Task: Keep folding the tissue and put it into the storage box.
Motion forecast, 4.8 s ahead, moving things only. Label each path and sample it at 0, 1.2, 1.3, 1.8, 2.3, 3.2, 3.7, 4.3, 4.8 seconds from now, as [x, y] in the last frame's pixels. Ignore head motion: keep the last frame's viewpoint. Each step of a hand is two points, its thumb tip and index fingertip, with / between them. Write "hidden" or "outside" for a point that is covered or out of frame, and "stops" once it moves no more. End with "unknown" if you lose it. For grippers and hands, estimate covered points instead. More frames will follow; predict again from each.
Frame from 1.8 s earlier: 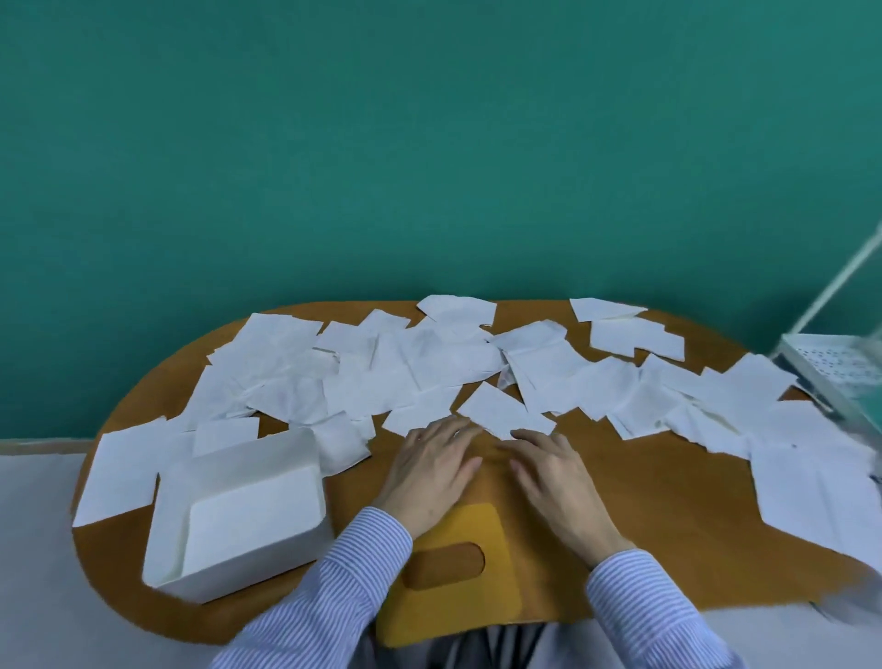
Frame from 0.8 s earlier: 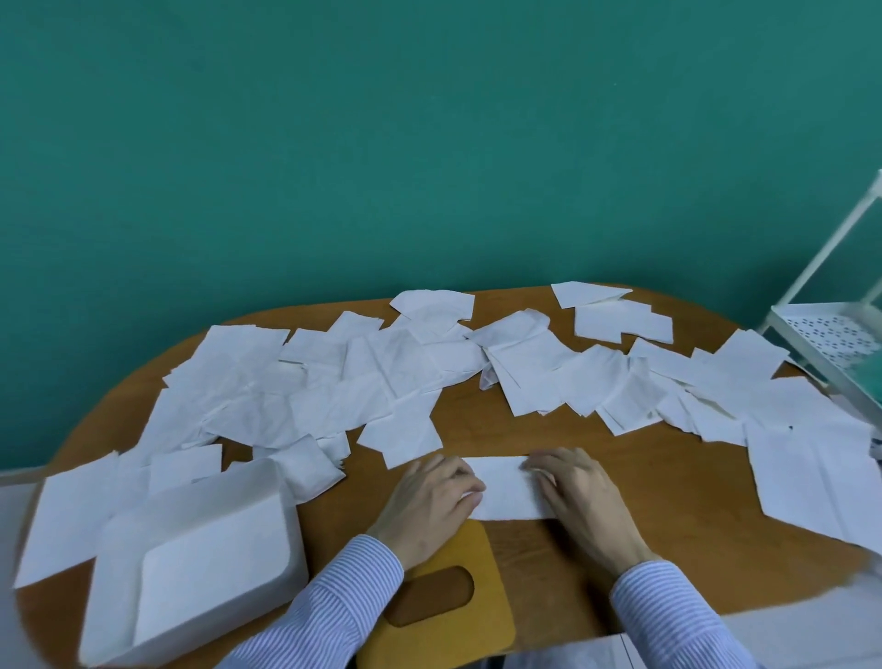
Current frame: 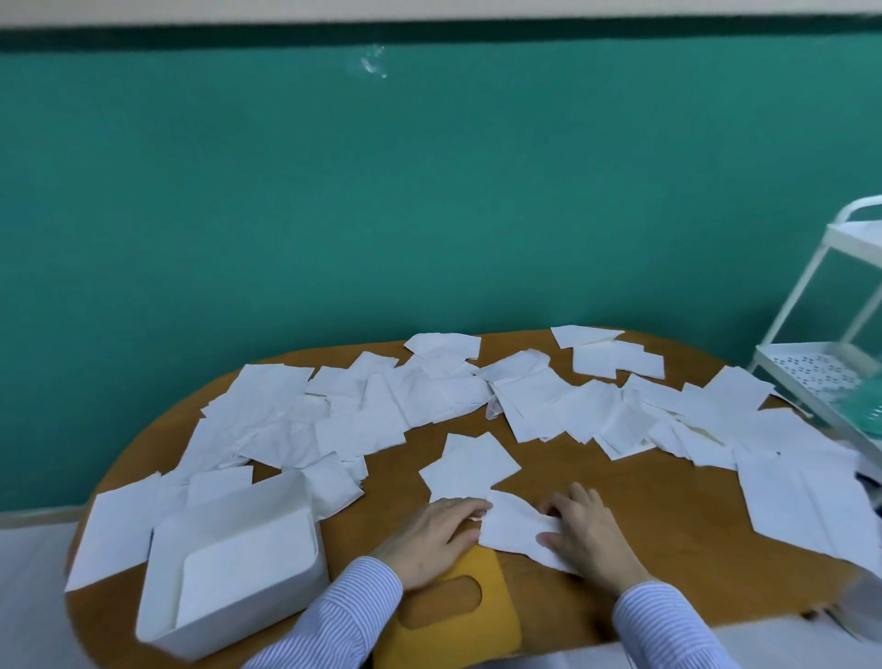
white tissue: [521, 528] [489, 492] [489, 492] [485, 490] [481, 494] [480, 495] [486, 499] [482, 506] [486, 486]
white tissue: [466, 468] [464, 526] [463, 527] [458, 523] stops
left hand: [478, 526]/[490, 504] [451, 458]/[460, 443] [450, 458]/[456, 441] [445, 456]/[453, 442] [450, 450]/[460, 455] [456, 462]/[466, 449] [460, 457]/[466, 459] [449, 472]/[459, 474] [449, 447]/[458, 447]
right hand: [537, 531]/[536, 508] [506, 478]/[504, 468] [505, 475]/[503, 465] [510, 478]/[510, 465] [510, 475]/[509, 469] [502, 486]/[509, 469] [518, 478]/[512, 472] [512, 467]/[501, 469] [516, 449]/[508, 449]

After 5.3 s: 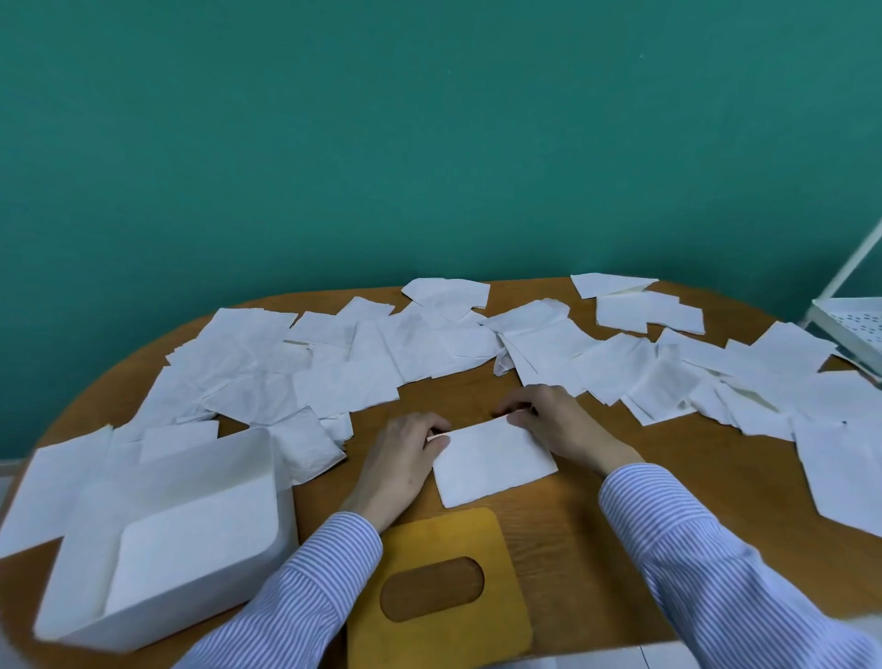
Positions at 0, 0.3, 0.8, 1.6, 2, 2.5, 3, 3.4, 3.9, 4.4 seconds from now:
white tissue: [492, 461] [489, 459] [491, 471] [254, 498] [185, 538] stops
left hand: [446, 430]/[449, 420] [446, 430]/[449, 420] [447, 438]/[449, 437] [187, 461]/[211, 457] [122, 518]/[142, 518] [113, 516]/[142, 514] [155, 488]/[172, 473] [329, 411]/[339, 386] [478, 434]/[468, 392] [531, 436]/[534, 398]
right hand: [513, 412]/[498, 412] [509, 420]/[500, 416] [515, 429]/[511, 432] [293, 432]/[272, 445] [225, 489]/[204, 501] [242, 499]/[214, 505] [237, 480]/[210, 473] [388, 415]/[361, 409] [515, 423]/[503, 399] [557, 425]/[544, 397]

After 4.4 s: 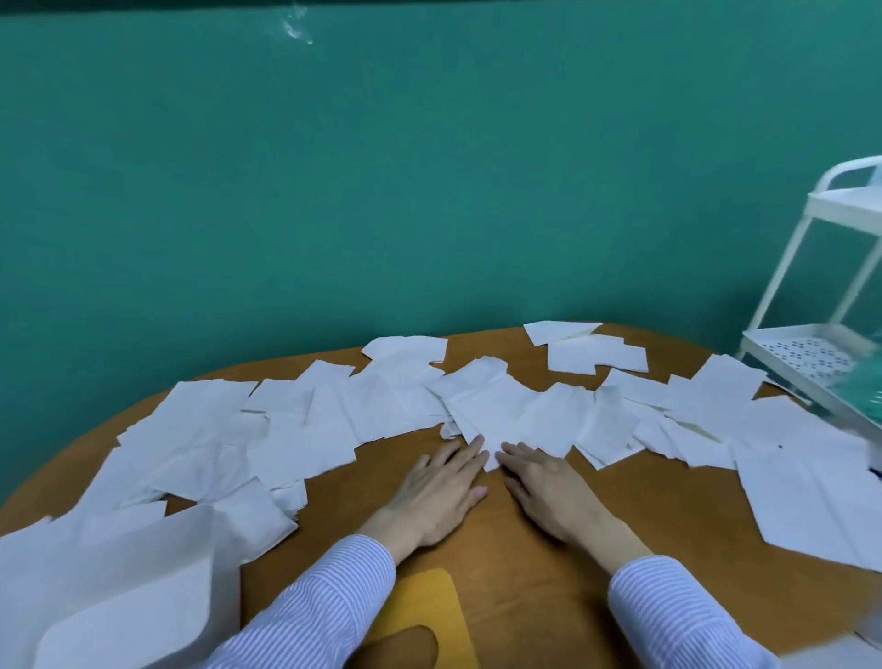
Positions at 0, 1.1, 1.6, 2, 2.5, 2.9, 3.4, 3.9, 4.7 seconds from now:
white tissue: [493, 414] [478, 511] [470, 501] [482, 545] [488, 526] [474, 526] [479, 522] [465, 527] [103, 651]
left hand: [485, 486]/[487, 446] [465, 551]/[463, 532] [447, 527]/[455, 522] [436, 596]/[444, 578] [440, 499]/[438, 494] [453, 560]/[456, 538] [444, 552]/[444, 548] [417, 560]/[423, 546] [21, 618]/[25, 616]
right hand: [509, 472]/[496, 445] [523, 536]/[503, 503] [523, 504]/[516, 506] [540, 593]/[525, 592] [524, 498]/[518, 499] [512, 536]/[498, 509] [521, 555]/[516, 543] [539, 549]/[505, 537] [172, 555]/[151, 563]

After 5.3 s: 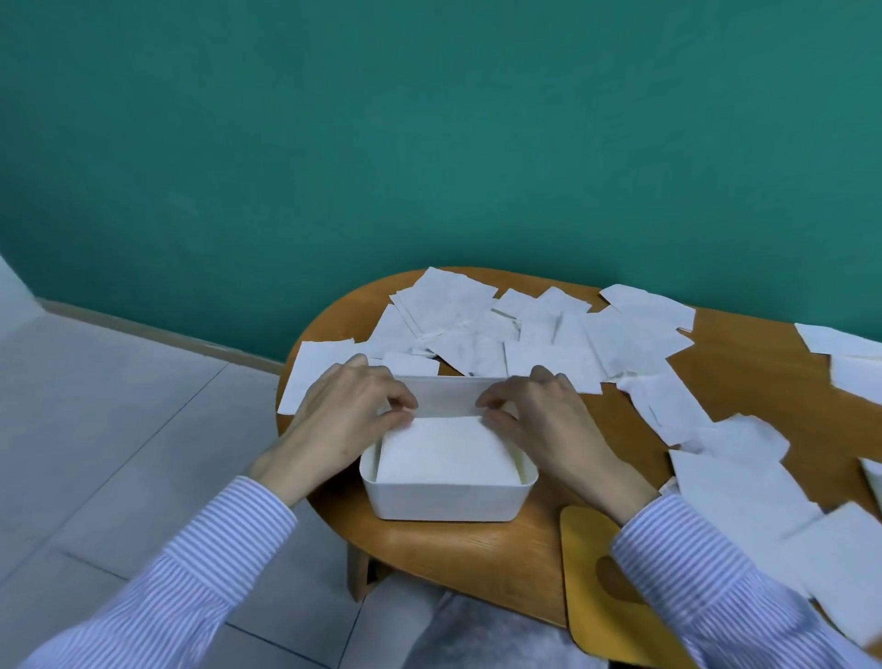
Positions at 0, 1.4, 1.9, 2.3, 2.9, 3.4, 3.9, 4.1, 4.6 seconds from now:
white tissue: [445, 450] [391, 439] stops
white tissue: [744, 508] [757, 547] [787, 567] [786, 572] [836, 568] [872, 509] [842, 463] [760, 454] [500, 437]
left hand: [414, 406]/[418, 398] [776, 568]/[766, 565] [777, 527]/[801, 513] [803, 523]/[796, 515] [832, 523]/[839, 506] [864, 455]/outside [797, 406]/[836, 420] [719, 398]/[749, 408] [459, 399]/[485, 399]
right hand: [488, 405]/[479, 403] [840, 591]/[793, 552] [835, 574]/[821, 539] [821, 571]/[836, 562] outside outside outside [843, 416]/[849, 424] [556, 398]/[539, 403]

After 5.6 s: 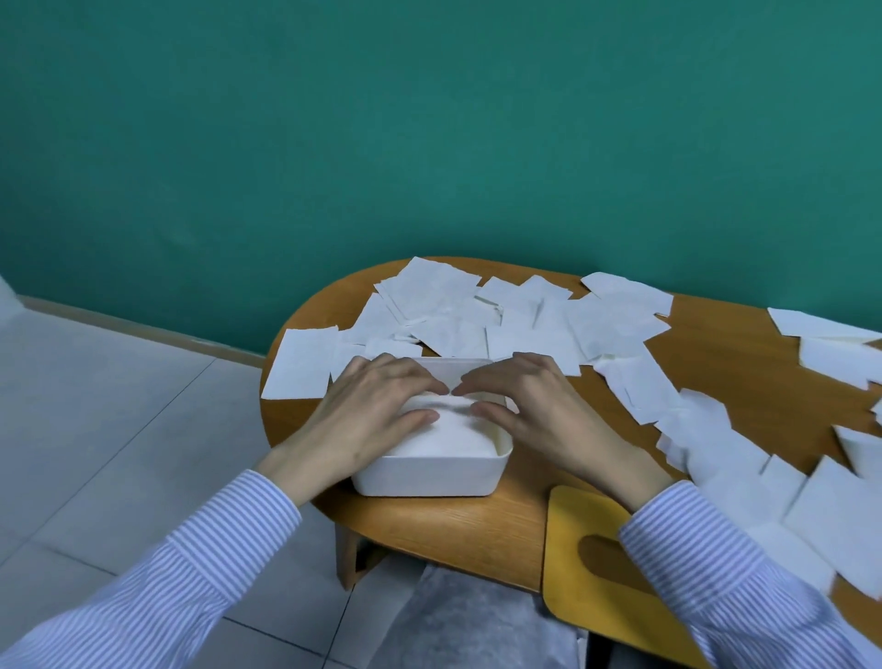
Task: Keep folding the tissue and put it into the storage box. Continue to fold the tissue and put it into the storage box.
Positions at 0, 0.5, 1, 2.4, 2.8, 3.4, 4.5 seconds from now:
white tissue: [836, 519] [836, 519] [836, 519] [811, 524] [811, 493] [612, 429] [425, 435]
left hand: [440, 407]/[450, 386] [635, 448]/[630, 420] [758, 533]/[750, 502] [777, 472]/[802, 489] [761, 424]/[802, 450] [582, 389]/[613, 385] [415, 427]/[429, 399]
right hand: [472, 400]/[458, 391] [675, 457]/[653, 431] [800, 554]/[777, 512] [848, 490]/[854, 488] [865, 459]/[859, 458] [673, 396]/[657, 398] [446, 428]/[426, 407]

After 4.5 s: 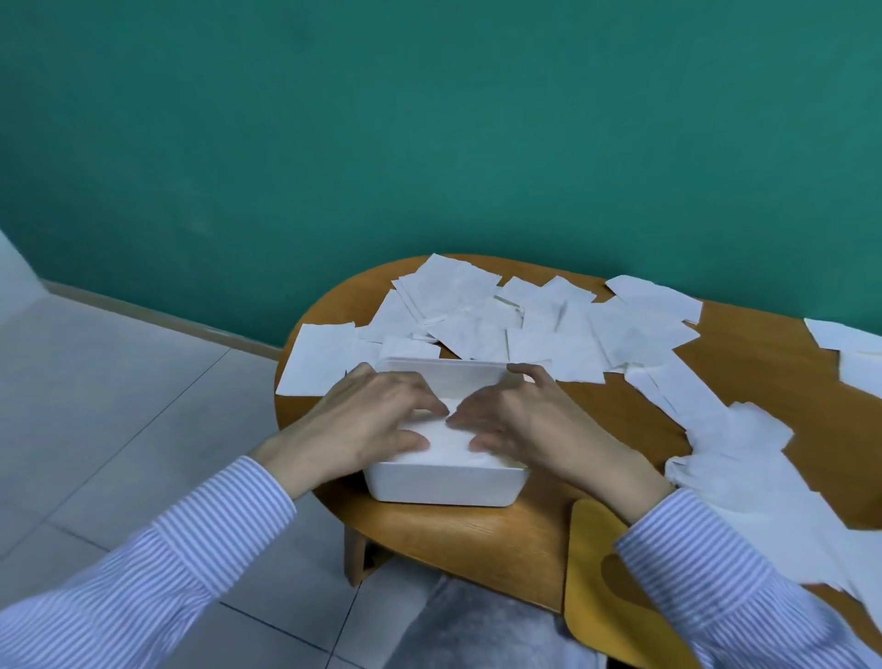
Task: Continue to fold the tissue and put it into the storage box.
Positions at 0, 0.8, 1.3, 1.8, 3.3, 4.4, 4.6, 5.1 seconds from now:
white tissue: [444, 439] [411, 420] [411, 420] [411, 420] [411, 420] hidden hidden hidden
white tissue: [806, 545] [806, 545] outside outside outside [444, 431] [442, 430] [446, 443]
left hand: [435, 431]/[451, 402] [658, 456]/[664, 421] [881, 601]/outside outside outside [406, 406]/[425, 393] [405, 404]/[426, 385] [431, 441]/[447, 405]
right hand: [468, 434]/[447, 410] [681, 481]/[668, 448] outside outside outside [490, 399]/[465, 402] [487, 399]/[462, 399] [469, 453]/[446, 421]

